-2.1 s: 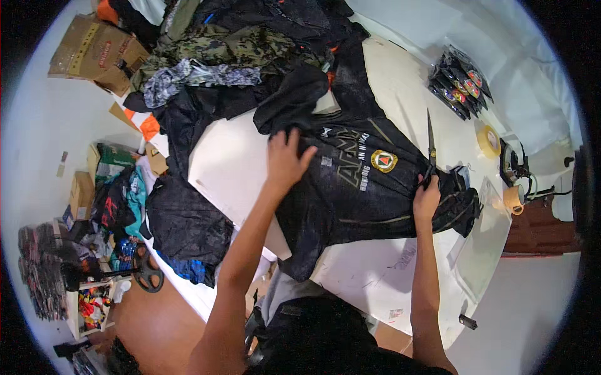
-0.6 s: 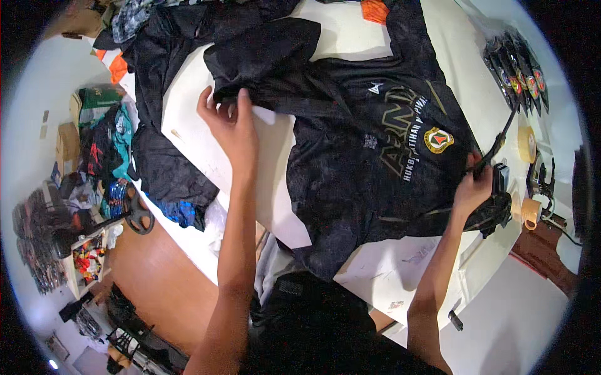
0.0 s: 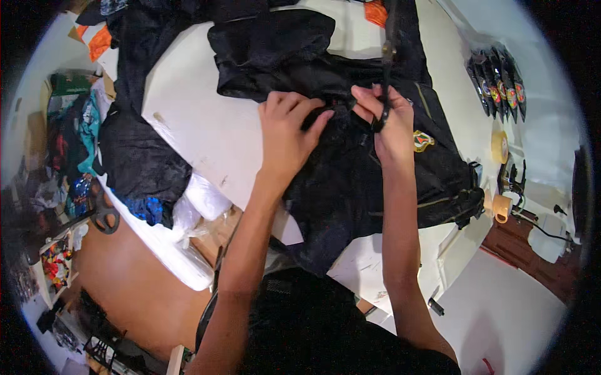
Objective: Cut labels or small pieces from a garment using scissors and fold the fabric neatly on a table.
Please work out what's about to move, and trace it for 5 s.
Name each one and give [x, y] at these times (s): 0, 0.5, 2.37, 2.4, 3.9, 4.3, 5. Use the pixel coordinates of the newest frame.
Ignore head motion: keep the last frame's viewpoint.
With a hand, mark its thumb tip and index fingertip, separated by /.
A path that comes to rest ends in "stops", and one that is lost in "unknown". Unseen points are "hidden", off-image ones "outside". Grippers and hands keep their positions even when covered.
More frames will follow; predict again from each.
black long-sleeved hooded shirt with ARMY print: [352, 159] [356, 165] [365, 169] [364, 169] [356, 159] [361, 148] [484, 331]
large black-handled tailor's scissors: [387, 61] [406, 77] [380, 199] [380, 199] [409, 181] [380, 189] [454, 212]
left hand: [327, 116]/[321, 101] [333, 121]/[329, 107] [342, 111]/[346, 109] [342, 112]/[346, 109] [233, 89]/[206, 73] [283, 10]/outside unknown
right hand: [358, 88]/[369, 91] [385, 94]/[397, 103] [377, 240]/[380, 241] [377, 240]/[379, 240] [392, 212]/[396, 222] [368, 231]/[377, 237] [410, 249]/[414, 246]

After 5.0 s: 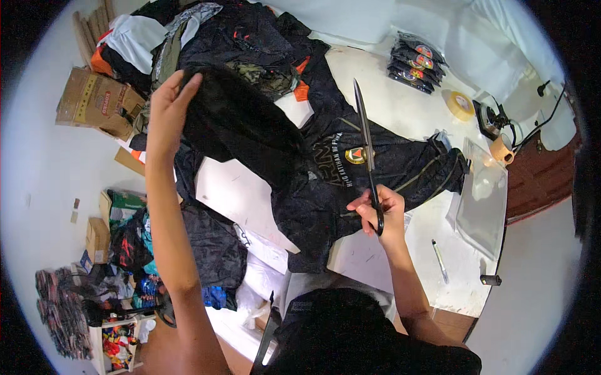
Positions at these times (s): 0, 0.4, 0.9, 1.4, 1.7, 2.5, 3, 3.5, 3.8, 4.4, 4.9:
black long-sleeved hooded shirt with ARMY print: [324, 169] [320, 173] [345, 172] [354, 173] [349, 178] [352, 185] [358, 190] [346, 197] [348, 187] [359, 176] [356, 170]
large black-handled tailor's scissors: [370, 164] [386, 183] [455, 199] [425, 196] [382, 159] [359, 123] [359, 124] [362, 125] [363, 132] [430, 242] [443, 241]
left hand: [200, 76]/[206, 73] [170, 111]/[160, 114] [397, 219]/[414, 195] [309, 210]/[301, 199] [308, 233]/[303, 221] [298, 168]/[298, 162] [321, 200]/[319, 182] [294, 222]/[293, 219] [307, 221]/[305, 214] [362, 244]/[361, 217] [351, 227]/[351, 211]
right hand: [354, 205]/[363, 204] [367, 222]/[372, 214] [446, 216]/[433, 215] [410, 216]/[409, 226] [379, 193]/[380, 193] [364, 144]/[366, 150] [364, 145]/[365, 148] [358, 144]/[363, 147] [358, 142]/[360, 141] [406, 261]/[405, 266] [425, 265]/[432, 261]

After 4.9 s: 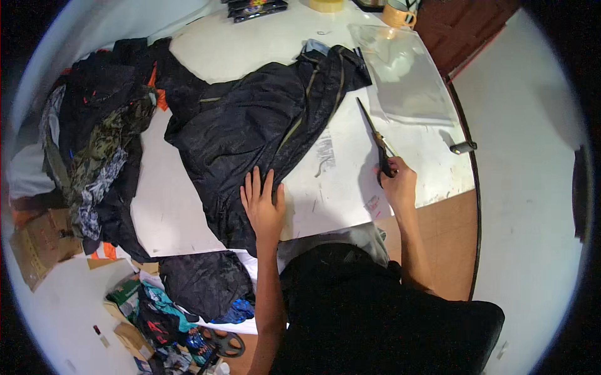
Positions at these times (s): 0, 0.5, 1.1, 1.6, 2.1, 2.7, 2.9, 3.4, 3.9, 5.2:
black long-sleeved hooded shirt with ARMY print: [249, 131] [241, 126] [231, 132] [229, 169] [231, 169] [234, 295] [139, 242] [250, 97] [247, 98] [264, 106]
large black-handled tailor's scissors: [378, 141] [391, 137] [395, 147] stops
left hand: [279, 187]/[269, 172] [249, 189]/[246, 177] [223, 207]/[209, 192] [202, 237]/[186, 220] [209, 237]/[193, 219] [85, 319]/[68, 311] unknown
right hand: [380, 171]/[386, 163] [396, 168]/[402, 158] [320, 117]/[309, 103] [313, 150]/[322, 133] [343, 120]/[346, 119] [539, 106]/[511, 58] unknown

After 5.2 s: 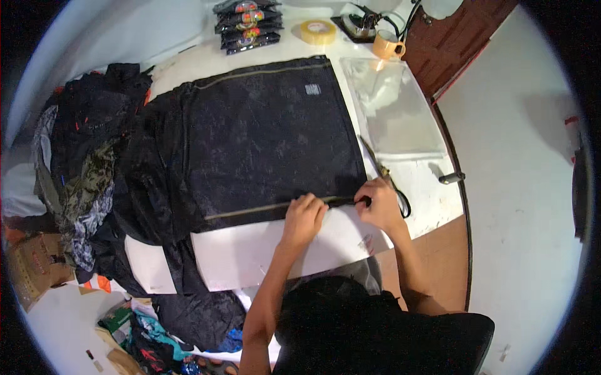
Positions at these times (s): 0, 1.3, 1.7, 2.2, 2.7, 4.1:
black long-sleeved hooded shirt with ARMY print: [258, 145] [251, 148] [239, 162] [252, 152] [240, 171] [248, 166]
left hand: [325, 206]/[319, 206] [219, 230]/[212, 230] [125, 76]/[122, 62] [193, 164]/[173, 156] [173, 188]/[156, 179] [245, 140]/[234, 123]
right hand: [364, 200]/[360, 197] [240, 212]/[233, 184] [240, 222]/[233, 195] [241, 223]/[237, 190] [248, 135]/[252, 111] [314, 72]/[322, 67]

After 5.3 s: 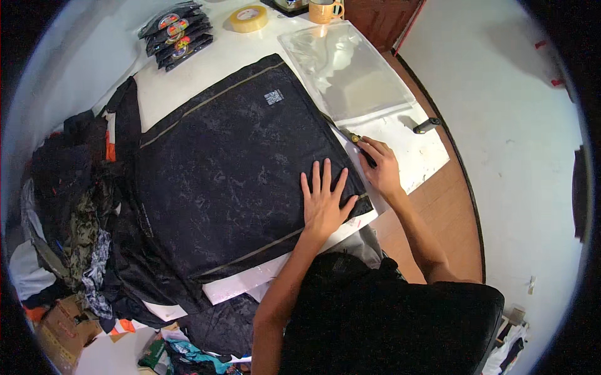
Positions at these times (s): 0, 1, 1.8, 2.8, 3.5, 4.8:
large black-handled tailor's scissors: [355, 140] [356, 144] [360, 140] [383, 142] [390, 143] [390, 143]
left hand: [354, 197]/[345, 169] [353, 197]/[343, 169] [356, 197]/[346, 172] [355, 199]/[344, 173] [254, 225]/[224, 219] [115, 284]/[109, 279]
right hand: [362, 156]/[361, 143] [370, 123]/[362, 113] [370, 157]/[363, 142] [396, 154]/[392, 140] [322, 203]/[311, 175] [207, 220]/[193, 197]

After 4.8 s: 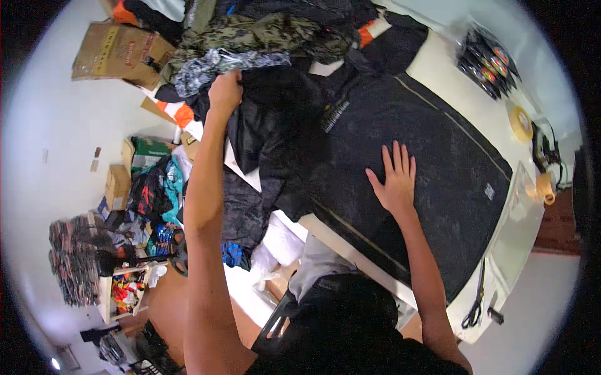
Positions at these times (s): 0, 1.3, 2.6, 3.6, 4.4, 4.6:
left hand: [236, 87]/[237, 78] [266, 77]/[268, 66] [355, 85]/[343, 67] [333, 146]/[317, 126] [348, 251]/[339, 233] [323, 239]/[320, 226]
right hand: [370, 170]/[386, 147] [375, 178]/[395, 153] [457, 130]/[476, 123] [461, 223]/[481, 213] [383, 275]/[391, 255] [401, 275]/[399, 265]

